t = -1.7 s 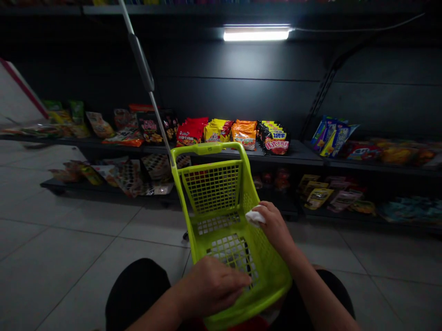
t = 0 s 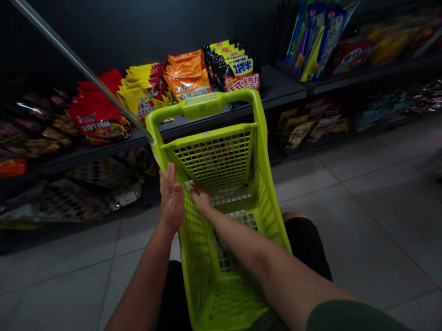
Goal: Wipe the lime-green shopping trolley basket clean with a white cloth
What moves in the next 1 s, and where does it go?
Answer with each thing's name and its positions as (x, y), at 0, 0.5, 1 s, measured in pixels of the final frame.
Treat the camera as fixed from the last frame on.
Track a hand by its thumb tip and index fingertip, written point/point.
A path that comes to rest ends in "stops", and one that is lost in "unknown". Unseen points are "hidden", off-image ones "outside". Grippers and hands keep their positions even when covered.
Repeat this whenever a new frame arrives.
lime-green shopping trolley: (224, 202) (224, 210) (224, 217)
white cloth: (190, 187) (188, 183) (189, 196)
right hand: (191, 190)/(188, 186) (182, 179)/(186, 171) (186, 192)/(187, 189)

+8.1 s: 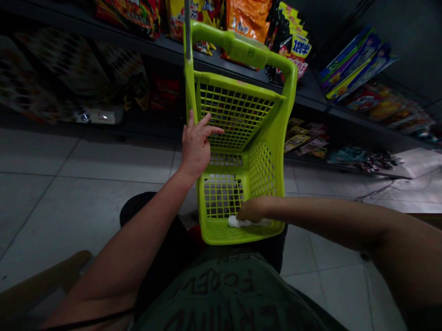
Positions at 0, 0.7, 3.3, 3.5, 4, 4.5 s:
lime-green shopping trolley: (234, 159) (235, 160) (234, 169) (233, 168) (238, 172) (245, 173)
white cloth: (240, 222) (254, 207) (259, 154) (257, 214) (270, 135) (246, 118)
right hand: (252, 220)/(245, 227) (252, 194)/(251, 195) (265, 163)/(263, 165) (265, 220)/(257, 228) (274, 144)/(269, 144) (259, 134)/(248, 129)

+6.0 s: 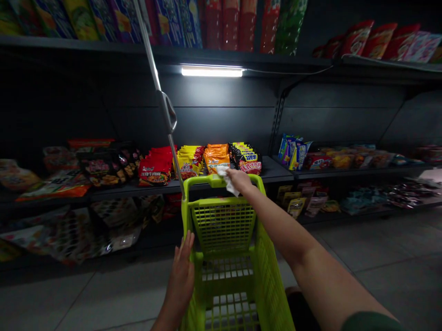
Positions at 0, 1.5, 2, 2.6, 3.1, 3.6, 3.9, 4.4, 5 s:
lime-green shopping trolley: (228, 262) hidden hidden (233, 276) (234, 280) (236, 276) (234, 274) (234, 269) (237, 266)
white cloth: (228, 179) (253, 288) (260, 297) (247, 293) (264, 294) (211, 237) (207, 209) (224, 198) (207, 206)
right hand: (229, 174)/(228, 173) (252, 270)/(249, 270) (247, 270)/(243, 270) (239, 277)/(236, 273) (253, 261)/(247, 264) (225, 251)/(215, 253) (212, 219)/(204, 221) (233, 204)/(227, 201) (208, 223)/(197, 213)

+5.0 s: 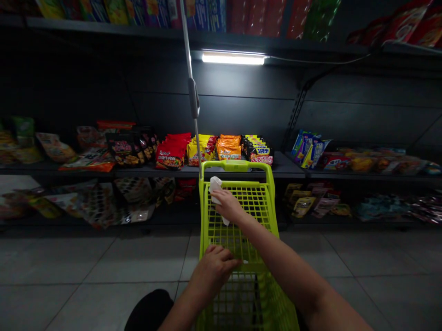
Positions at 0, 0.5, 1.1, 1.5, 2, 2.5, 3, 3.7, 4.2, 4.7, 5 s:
lime-green shopping trolley: (240, 246) (240, 248) (238, 245) (238, 247) (239, 245) (238, 244) (240, 248) (234, 249) (238, 253) (237, 257) (240, 258)
white cloth: (217, 191) (229, 206) (209, 213) (212, 190) (225, 253) (224, 252) (252, 237) (259, 260) (256, 199) (270, 256) (251, 199)
left hand: (234, 266)/(241, 264) (234, 266)/(240, 263) (235, 264)/(238, 262) (234, 264)/(238, 255) (231, 261)/(212, 237) (229, 258)/(209, 235) (228, 264)/(211, 236) (224, 270)/(212, 240) (224, 272)/(212, 241) (225, 280)/(213, 246) (224, 278)/(213, 245)
right hand: (217, 207)/(208, 197) (233, 198)/(231, 195) (211, 217)/(207, 210) (212, 195)/(208, 191) (234, 254)/(226, 257) (227, 266)/(219, 262) (252, 240)/(247, 238) (264, 264)/(254, 259) (259, 199)/(256, 199) (274, 249)/(263, 247) (251, 202)/(247, 196)

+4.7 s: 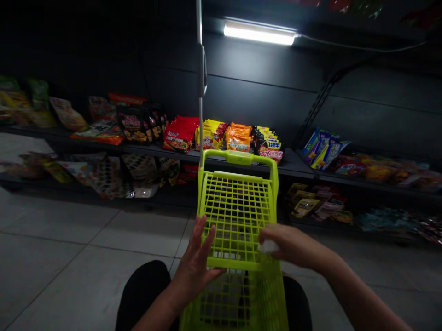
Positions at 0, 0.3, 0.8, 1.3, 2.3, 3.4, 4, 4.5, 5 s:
white cloth: (268, 246) (255, 190) (258, 258) (247, 214) (240, 269) (230, 185) (230, 183) (222, 266) (214, 223)
left hand: (219, 261)/(213, 228) (219, 260)/(213, 227) (219, 265)/(213, 231) (219, 264)/(213, 230) (219, 266)/(212, 232) (217, 260)/(212, 229) (218, 261)/(212, 229) (220, 263)/(205, 232) (222, 263)/(202, 230)
right hand: (273, 241)/(262, 237) (255, 192)/(252, 186) (267, 256)/(250, 249) (252, 218)/(245, 216) (246, 267)/(239, 267) (233, 189)/(229, 187) (231, 192)/(226, 190) (223, 262)/(216, 262) (215, 225)/(213, 224)

